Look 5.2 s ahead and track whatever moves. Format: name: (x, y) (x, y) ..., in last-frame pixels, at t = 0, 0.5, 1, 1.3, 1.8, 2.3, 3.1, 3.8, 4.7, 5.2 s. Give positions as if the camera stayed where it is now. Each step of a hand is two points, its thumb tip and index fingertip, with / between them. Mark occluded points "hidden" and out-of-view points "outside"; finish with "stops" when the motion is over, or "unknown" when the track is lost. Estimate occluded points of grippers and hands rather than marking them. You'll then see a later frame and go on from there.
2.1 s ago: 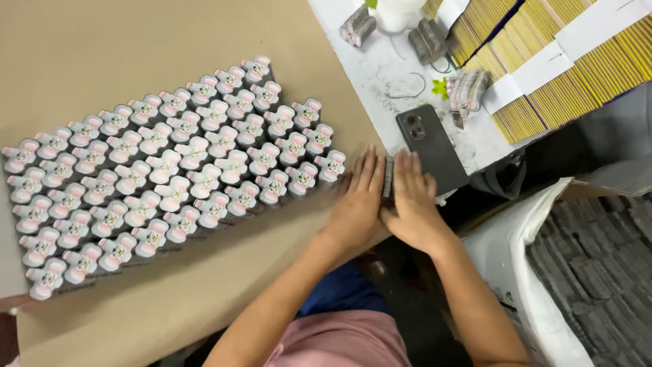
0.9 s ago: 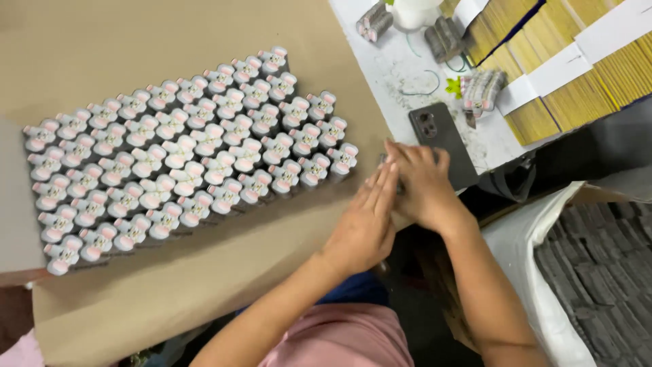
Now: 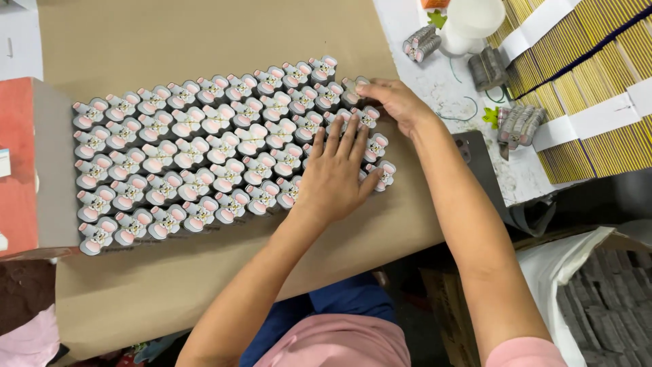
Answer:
left hand: (380, 169)/(360, 125) (380, 163)/(361, 120) (358, 143)/(324, 99) (335, 142)/(316, 95) (374, 158)/(354, 122) (375, 158)/(352, 116) (375, 158)/(356, 119) (373, 158)/(352, 119) stops
right hand: (361, 87)/(356, 96) (355, 87)/(363, 72) (480, 88)/(514, 44) (473, 85)/(500, 54) (349, 102)/(362, 88) (352, 101)/(370, 86) (381, 80)/(371, 90) (365, 82)/(363, 94) (359, 82)/(351, 84) (345, 93)/(340, 82)

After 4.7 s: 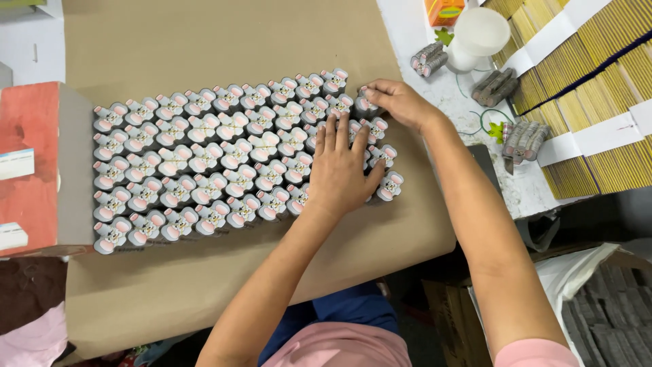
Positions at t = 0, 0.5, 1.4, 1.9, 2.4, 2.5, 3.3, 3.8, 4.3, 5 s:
stack of bunny-shaped cutouts: (495, 87) (495, 87) (495, 87) (495, 87) (485, 88) (487, 90) (444, 215) (453, 206) (440, 209) (450, 220)
left hand: (382, 161)/(363, 124) (382, 160)/(361, 120) (383, 209)/(380, 151) (386, 202)/(381, 152) (385, 204)/(379, 151) (383, 203)/(377, 150) (436, 228)/(432, 203) (431, 241)/(425, 185) (425, 232)/(424, 184) (441, 249)/(420, 192)
right hand: (369, 91)/(361, 93) (355, 101)/(351, 91) (420, 117)/(376, 108) (438, 119)/(460, 89) (468, 97)/(503, 71) (466, 103)/(497, 82) (419, 222)/(475, 199) (438, 224)/(483, 181) (443, 241)/(460, 191) (447, 244)/(467, 198)

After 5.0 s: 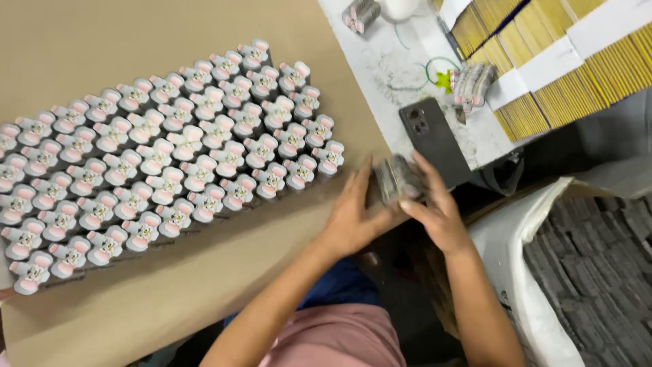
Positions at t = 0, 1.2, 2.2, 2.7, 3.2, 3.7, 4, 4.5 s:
stack of bunny-shaped cutouts: (398, 180) (313, 37) (294, 51) stops
left hand: (394, 210)/(367, 158) (295, 277)/(291, 266) (249, 288)/(242, 280) (155, 293)/(138, 283) (117, 296)/(48, 292) (115, 269)/(119, 252) (149, 235)/(125, 227) (252, 229)/(224, 209)
right hand: (402, 204)/(414, 155) (325, 22)/(322, 28) outside (395, 264)/(363, 270) (315, 293)/(299, 309) (313, 293)/(294, 307) stops

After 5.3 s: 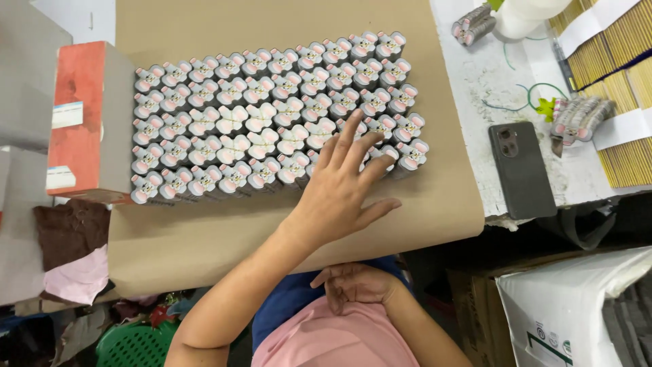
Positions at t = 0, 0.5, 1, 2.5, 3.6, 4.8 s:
stack of bunny-shaped cutouts: hidden hidden hidden (477, 193) (464, 188) (473, 183)
left hand: (395, 205)/(382, 161) (435, 151)/(428, 96) (441, 153)/(426, 105) (480, 224)/(473, 161) (432, 216)/(444, 164) (463, 215)/(471, 156)
right hand: (336, 282)/(316, 286) (340, 300)/(322, 295) outside (505, 240)/(550, 184) (449, 213)/(485, 166) (459, 214)/(492, 165)

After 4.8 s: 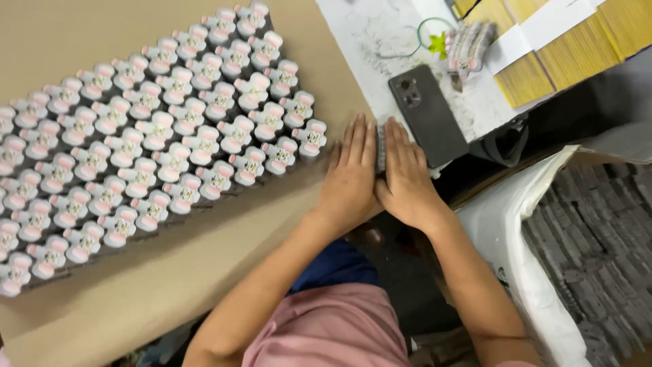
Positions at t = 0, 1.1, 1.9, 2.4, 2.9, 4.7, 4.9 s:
stack of bunny-shaped cutouts: (381, 149) (382, 146) (138, 234) (27, 264) (36, 266) hidden (35, 267)
left hand: (382, 183)/(369, 124) (374, 173)/(360, 127) (90, 320)/(40, 314) (23, 319)/outside (23, 314)/outside (138, 294)/(128, 289) (163, 278)/(152, 275)
right hand: (380, 181)/(392, 125) (386, 173)/(399, 120) (119, 286)/(70, 240) outside (30, 285)/outside (567, 176)/(592, 160) (569, 180)/(605, 166)

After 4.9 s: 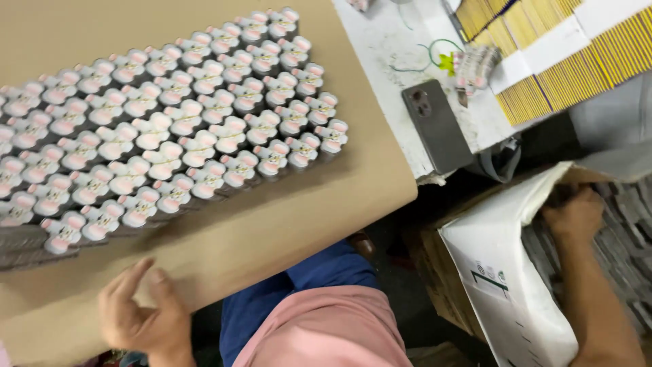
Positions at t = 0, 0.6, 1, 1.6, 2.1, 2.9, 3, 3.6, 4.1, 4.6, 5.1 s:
rubber-banded stack of bunny cutouts: hidden (554, 237) (404, 170) (404, 148) (395, 135) (398, 143) (402, 147) (384, 188) (375, 195) (378, 199) (368, 223)
left hand: (153, 272)/(142, 268) (381, 267)/(376, 209) (387, 213)/(371, 147) (388, 165)/(391, 125) (375, 177)/(370, 113) (385, 173)/(377, 124) (389, 177)/(380, 126) (359, 215)/(350, 195) (346, 215)/(342, 215) (340, 234)/(341, 236) (335, 256)/(317, 263)
right hand: (544, 202)/(575, 191) (530, 246)/(553, 223) (400, 204)/(428, 136) (395, 177)/(412, 130) (391, 165)/(413, 99) (397, 175)/(415, 122) (400, 174)/(417, 120) (382, 215)/(388, 170) (353, 219)/(407, 188) (376, 227)/(395, 177) (394, 251)/(365, 194)

